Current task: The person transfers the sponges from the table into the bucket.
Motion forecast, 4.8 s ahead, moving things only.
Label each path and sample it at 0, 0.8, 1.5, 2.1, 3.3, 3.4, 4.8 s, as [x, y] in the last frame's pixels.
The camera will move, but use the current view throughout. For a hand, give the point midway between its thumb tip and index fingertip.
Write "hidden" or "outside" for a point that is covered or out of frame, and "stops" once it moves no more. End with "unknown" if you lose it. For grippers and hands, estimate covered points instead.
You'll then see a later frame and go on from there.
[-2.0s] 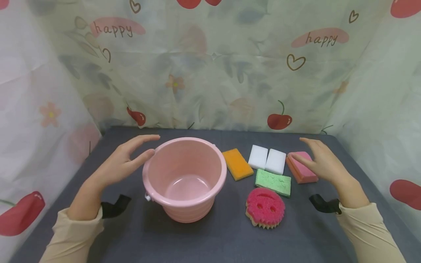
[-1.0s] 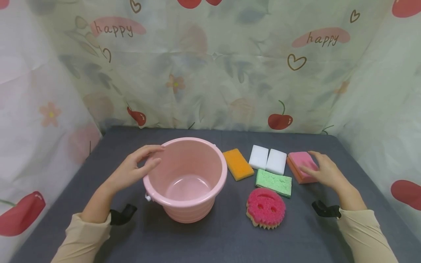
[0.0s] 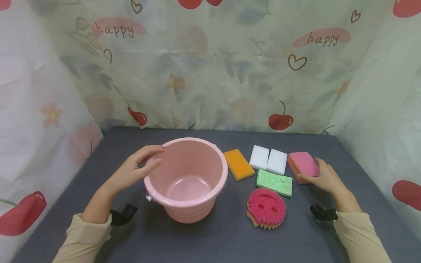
pink and orange rectangular sponge: [304, 167] [304, 164] [306, 159] [302, 152] [285, 144] [284, 144] [257, 139]
right hand: [304, 166] [306, 162] [308, 157] [304, 151] [286, 144] [286, 144] [264, 143]

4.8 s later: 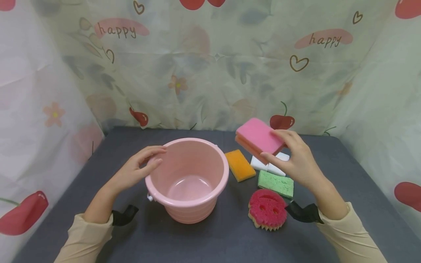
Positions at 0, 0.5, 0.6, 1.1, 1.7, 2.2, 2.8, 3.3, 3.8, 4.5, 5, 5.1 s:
pink and orange rectangular sponge: [259, 140] [248, 141] [244, 142] [232, 144] [214, 150] [204, 154] [198, 156] [196, 159] [195, 159] [188, 189] stops
right hand: [265, 144] [256, 146] [252, 147] [239, 150] [223, 155] [214, 159] [207, 161] [204, 161] [203, 161] [202, 161] [208, 160] [211, 159]

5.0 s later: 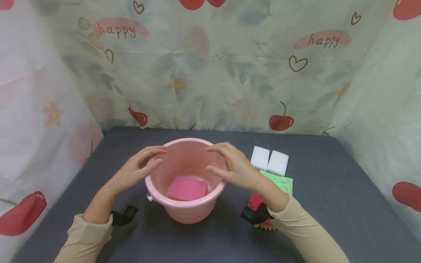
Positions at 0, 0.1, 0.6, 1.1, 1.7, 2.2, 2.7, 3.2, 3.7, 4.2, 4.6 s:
round pink smiley sponge: [257, 202] [257, 202] [257, 202] [257, 202] [257, 202] [257, 202] [257, 202] [269, 207] [266, 197] [263, 188] [264, 177]
right hand: [208, 159] [211, 159] [227, 161] [247, 169] [256, 182] [261, 191] [264, 196] [264, 195] [263, 187] [263, 178] [265, 169]

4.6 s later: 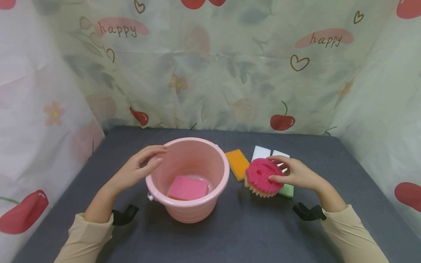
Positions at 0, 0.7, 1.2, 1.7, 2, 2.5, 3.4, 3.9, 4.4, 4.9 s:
round pink smiley sponge: [264, 178] [264, 164] [264, 158] [260, 151] [255, 149] [247, 148] [230, 150] [221, 152] [213, 154] [207, 157]
right hand: [266, 169] [268, 158] [267, 151] [265, 143] [261, 141] [253, 139] [237, 141] [229, 143] [221, 146] [215, 147]

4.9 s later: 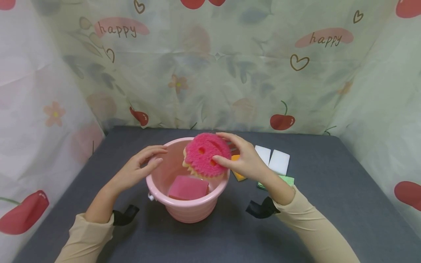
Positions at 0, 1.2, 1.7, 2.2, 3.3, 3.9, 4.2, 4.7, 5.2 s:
round pink smiley sponge: [207, 156] [200, 162] [197, 183] stops
right hand: [215, 147] [207, 152] [205, 152] [211, 153] [240, 153] [243, 159] [243, 162] [242, 164] [241, 167]

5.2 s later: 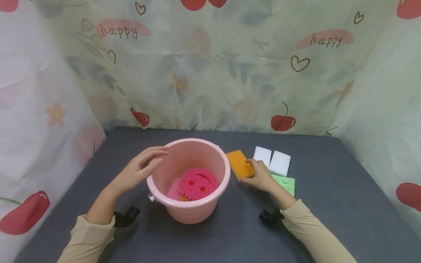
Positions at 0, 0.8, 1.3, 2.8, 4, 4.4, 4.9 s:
orange rectangular sponge: [241, 166] [241, 165] [241, 162] [244, 153] [245, 148] stops
right hand: [241, 168] [241, 167] [243, 165] [248, 156] [251, 152] stops

